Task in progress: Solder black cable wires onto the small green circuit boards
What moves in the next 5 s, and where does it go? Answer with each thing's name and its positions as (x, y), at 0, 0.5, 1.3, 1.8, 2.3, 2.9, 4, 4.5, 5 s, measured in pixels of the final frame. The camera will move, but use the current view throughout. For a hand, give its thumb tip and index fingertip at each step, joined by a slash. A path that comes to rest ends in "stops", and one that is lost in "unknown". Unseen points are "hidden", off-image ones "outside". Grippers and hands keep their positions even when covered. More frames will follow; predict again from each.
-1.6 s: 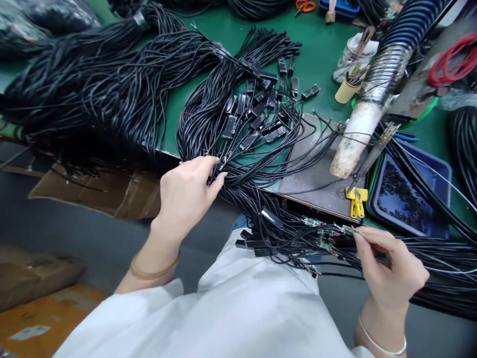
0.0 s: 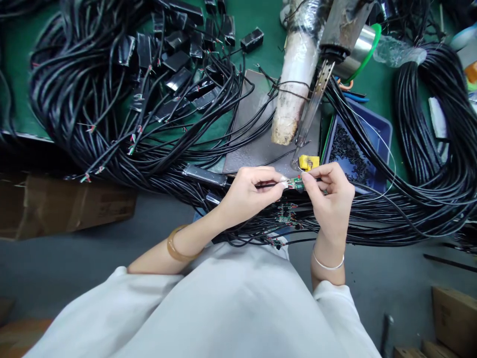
small green circuit board with black cable: (296, 184) (295, 183) (295, 181) (297, 178) (298, 168) (301, 166) (300, 169) stops
black cable with rectangular plastic housing: (267, 184) (267, 181) (266, 176) (268, 173) (269, 168) stops
left hand: (284, 185)/(289, 191) (285, 185)/(288, 191) (284, 183)/(286, 188) (287, 178)/(289, 185) (288, 171)/(288, 176) (291, 166)/(291, 171) (290, 169)/(294, 175) stops
right hand: (303, 174)/(307, 181) (301, 174)/(305, 181) (307, 174)/(305, 175) (299, 192)/(301, 190) (300, 179)/(303, 184) (299, 177)/(302, 182) (297, 177)/(300, 181) stops

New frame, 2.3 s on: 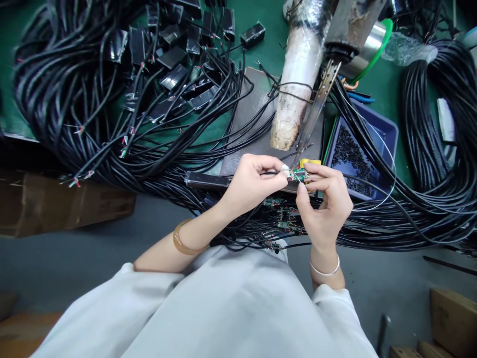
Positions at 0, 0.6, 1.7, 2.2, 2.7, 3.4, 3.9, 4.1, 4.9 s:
small green circuit board with black cable: (298, 174) (301, 172) (301, 175) (300, 176) (300, 176) (303, 195) (302, 192) (300, 188) (292, 197)
black cable with rectangular plastic housing: (268, 173) (270, 171) (269, 172) (270, 172) (269, 173) (268, 193) (264, 190) (261, 192) (259, 196)
left hand: (287, 177)/(288, 181) (291, 172)/(291, 177) (290, 175)/(293, 181) (288, 178)/(292, 187) (289, 176)/(293, 184) (279, 200)/(279, 197) (277, 199)/(279, 187) (281, 202)/(277, 200) (275, 206)/(279, 188)
right hand: (300, 186)/(303, 191) (299, 184)/(303, 189) (297, 183)/(300, 188) (296, 183)/(302, 191) (295, 184)/(299, 190) (310, 194)/(318, 200) (308, 194)/(315, 200) (303, 187)/(310, 191) (316, 203)/(313, 203)

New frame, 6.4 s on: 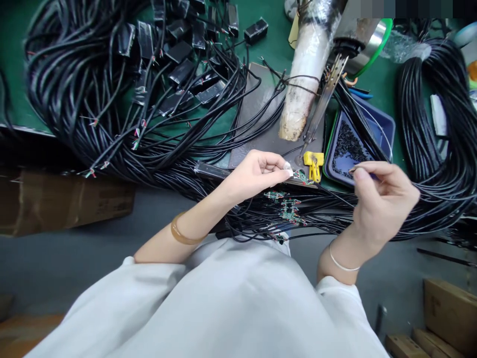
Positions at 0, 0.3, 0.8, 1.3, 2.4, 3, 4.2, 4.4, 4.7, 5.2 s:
small green circuit board with black cable: (300, 176) (302, 178) (298, 179) (301, 178) (294, 177) (299, 177) (305, 164) (304, 168) (309, 169) (300, 169)
tiny black sleeve: (352, 171) (308, 173) (296, 175) (297, 175) (293, 174) hidden hidden hidden hidden hidden
left hand: (296, 177)/(290, 179) (296, 178)/(288, 180) (293, 181)/(285, 186) (293, 179)/(287, 182) (292, 179)/(287, 179) (294, 177)/(292, 178) (294, 168)/(296, 164) (294, 171)/(294, 170) (291, 179)/(293, 167) (284, 170)/(288, 167)
right hand: (353, 168)/(356, 166) (310, 174)/(307, 174) (302, 178)/(298, 179) (310, 180)/(306, 175) (303, 185)/(296, 173) (307, 187)/(310, 191) (308, 175)/(310, 178) (307, 176)/(308, 177) (312, 174)/(314, 176) (305, 175)/(304, 176)

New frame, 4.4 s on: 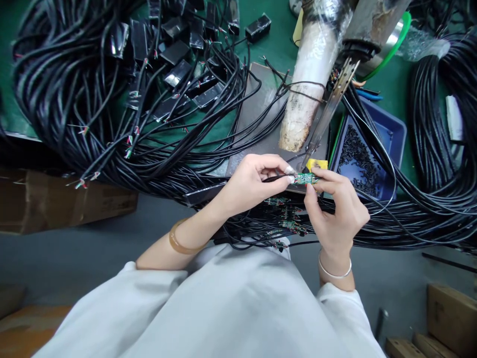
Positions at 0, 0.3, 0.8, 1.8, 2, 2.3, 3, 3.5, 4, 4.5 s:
small green circuit board with black cable: (306, 179) (311, 181) (302, 181) (307, 173) (308, 173) (306, 179) (307, 173) (306, 174) (294, 253) hidden
black cable with rectangular plastic housing: (274, 178) (278, 185) (271, 184) (277, 174) (278, 173) (276, 176) (276, 174) (275, 172) (267, 243) hidden
left hand: (295, 182)/(295, 181) (291, 191)/(294, 178) (284, 181)/(289, 177) (297, 175)/(298, 177) (299, 176)/(299, 175) (300, 180)/(295, 183) (298, 176)/(297, 183) (298, 175)/(295, 182) (283, 258)/(281, 266) (232, 115)/(231, 112)
right hand: (308, 188)/(310, 190) (314, 186)/(316, 188) (306, 186)/(306, 189) (306, 180)/(310, 188) (308, 179)/(310, 186) (306, 188)/(312, 196) (304, 178)/(307, 183) (306, 182)/(309, 189) (326, 216)/(327, 220) (361, 191)/(355, 187)

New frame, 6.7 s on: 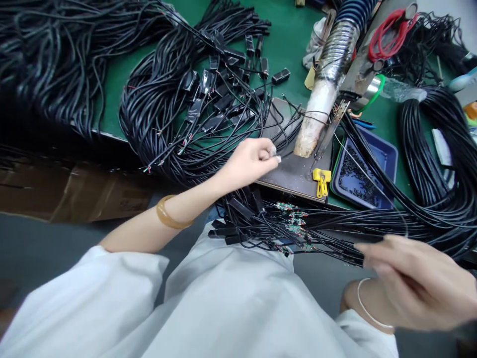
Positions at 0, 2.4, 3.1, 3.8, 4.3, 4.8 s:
small green circuit board with black cable: hidden (302, 196) (330, 188) (314, 181) (316, 173) (314, 173)
black cable with colored wire ends: (261, 155) (278, 171) (277, 167) (281, 165) (283, 156) (280, 154)
thin black wire: (271, 154) (290, 185) (291, 182) (295, 183) (294, 174) (292, 174)
left hand: (276, 157)/(274, 162) (311, 190)/(292, 202) (302, 186)/(296, 186) (308, 185)/(306, 194) (307, 178)/(303, 187) (305, 179)/(305, 185)
right hand: (369, 247)/(359, 243) (357, 249)/(346, 225) (327, 199)/(330, 197) (316, 191)/(319, 195) (315, 185)/(317, 189) (313, 186)/(314, 189)

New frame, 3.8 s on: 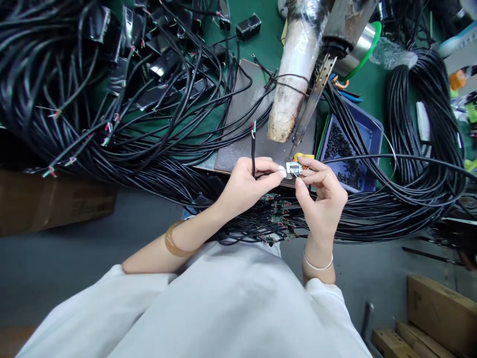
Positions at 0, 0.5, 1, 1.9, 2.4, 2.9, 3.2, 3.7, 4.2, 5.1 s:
small green circuit board with black cable: (294, 169) (296, 160) (294, 160) (295, 160) (292, 163) (309, 187) (320, 213) (301, 190) (299, 188) (295, 181)
black cable with colored wire ends: (253, 152) (255, 140) (251, 138) (255, 141) (255, 143) (265, 168) (284, 179) (266, 183) (270, 195) (267, 184)
thin black wire: (272, 173) (271, 163) (269, 163) (271, 162) (269, 164) (288, 186) hidden hidden hidden hidden
left hand: (287, 175)/(285, 185) (286, 166)/(282, 178) (284, 167)/(284, 175) (284, 166)/(284, 175) (284, 169)/(286, 176) (296, 185)/(293, 197) (287, 180)/(271, 206) (286, 185)/(286, 190) (288, 195)/(293, 193) (285, 185)/(287, 190)
right hand: (297, 181)/(300, 186) (295, 174)/(297, 179) (294, 176)/(295, 180) (294, 172)/(295, 176) (293, 178)/(295, 182) (314, 188)/(316, 193) (322, 198)/(329, 205) (305, 175)/(309, 183) (302, 170)/(308, 179) (302, 165)/(305, 174)

